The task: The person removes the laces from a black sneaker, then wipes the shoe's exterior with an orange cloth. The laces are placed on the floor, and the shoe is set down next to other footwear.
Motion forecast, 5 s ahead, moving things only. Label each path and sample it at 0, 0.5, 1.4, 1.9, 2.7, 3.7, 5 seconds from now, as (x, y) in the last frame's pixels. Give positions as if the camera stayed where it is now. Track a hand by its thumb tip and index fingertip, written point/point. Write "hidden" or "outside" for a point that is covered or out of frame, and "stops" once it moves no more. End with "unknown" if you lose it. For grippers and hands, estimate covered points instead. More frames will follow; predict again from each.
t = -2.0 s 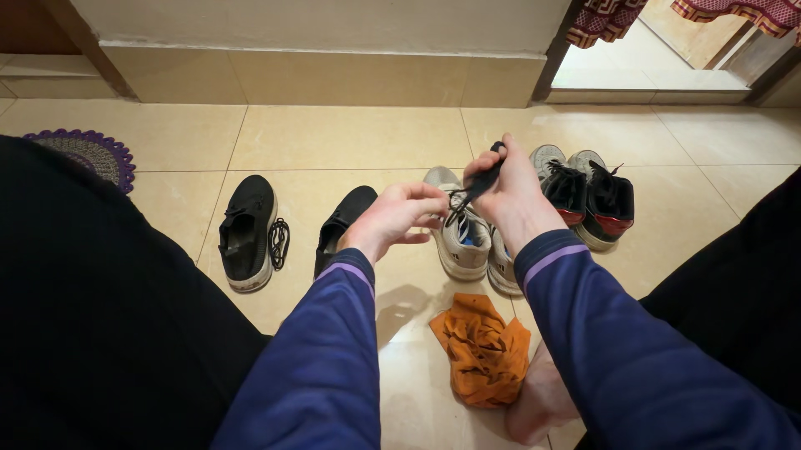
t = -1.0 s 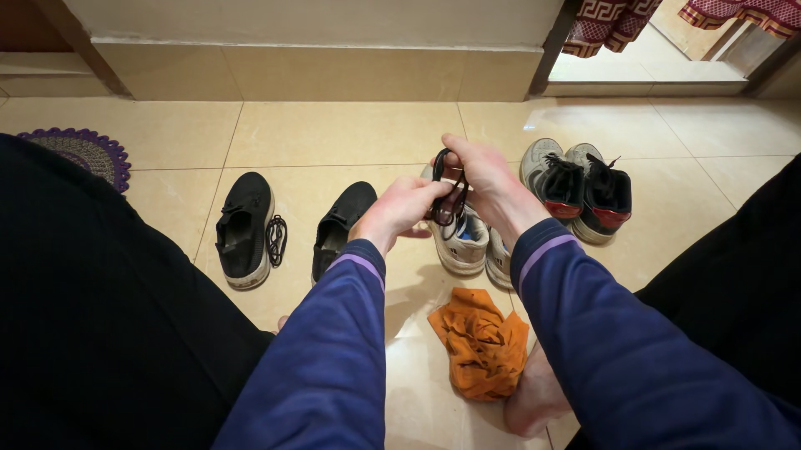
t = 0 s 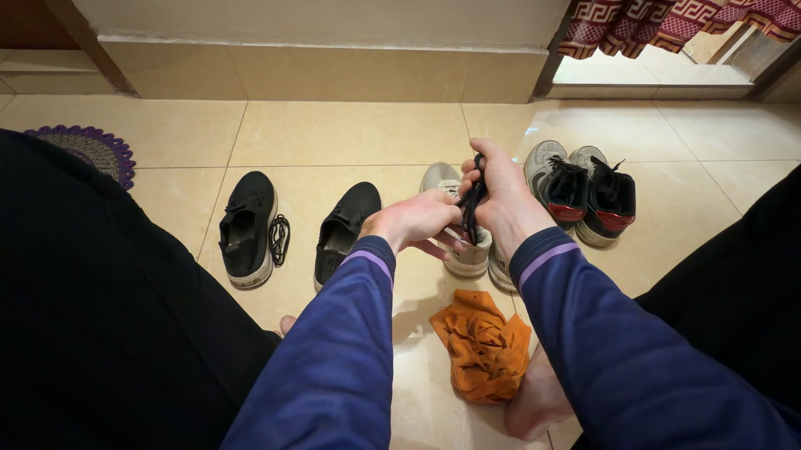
black shoelace: (473, 198) (471, 198) (415, 251) stops
black sneaker: (344, 228) (344, 228) (344, 228) (351, 232) (383, 221) (399, 201) (392, 188)
orange cloth: (482, 347) (482, 347) (482, 347) (472, 347) (448, 167) (462, 170) (429, 196)
left hand: (463, 214)/(474, 224) (474, 214)/(481, 236) (383, 251)/(366, 249) (357, 238)/(334, 251) (358, 203)/(371, 202) (432, 132)/(474, 156) (385, 126)/(431, 145)
right hand: (476, 138)/(485, 159) (472, 138)/(481, 157) (461, 279)/(466, 277) (465, 327)/(463, 313) (464, 161)/(477, 146) (461, 158)/(458, 154) (427, 179)/(414, 187)

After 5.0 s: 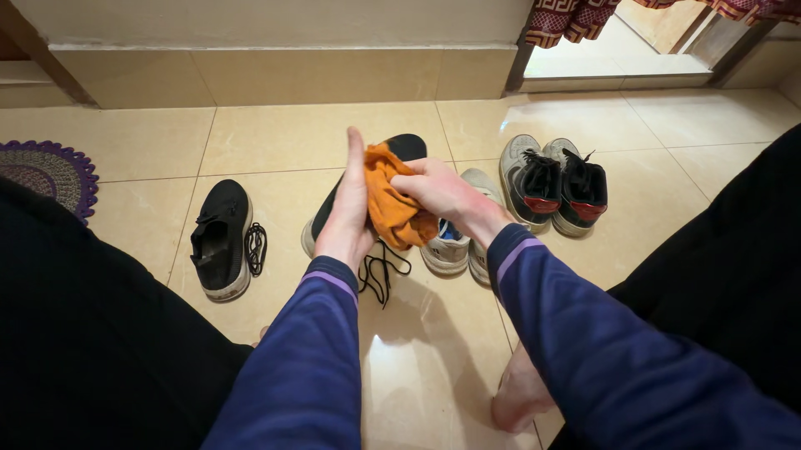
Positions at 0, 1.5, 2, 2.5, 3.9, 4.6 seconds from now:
black shoelace: (380, 271) (380, 271) (380, 271) (374, 247) (340, 232) (344, 253)
black sneaker: (357, 195) (320, 224) (316, 223) (303, 239) stops
orange cloth: (396, 200) (413, 313) (441, 337) (443, 371) stops
left hand: (346, 133)/(397, 148) (278, 184)/(308, 189) (278, 187)/(310, 193) (386, 278)/(355, 262) (331, 256)/(333, 244) (321, 272)/(325, 253)
right hand: (395, 183)/(383, 191) (404, 308)/(393, 289) (438, 333)/(430, 309) (405, 308)/(421, 297) (380, 223)/(370, 238) unknown

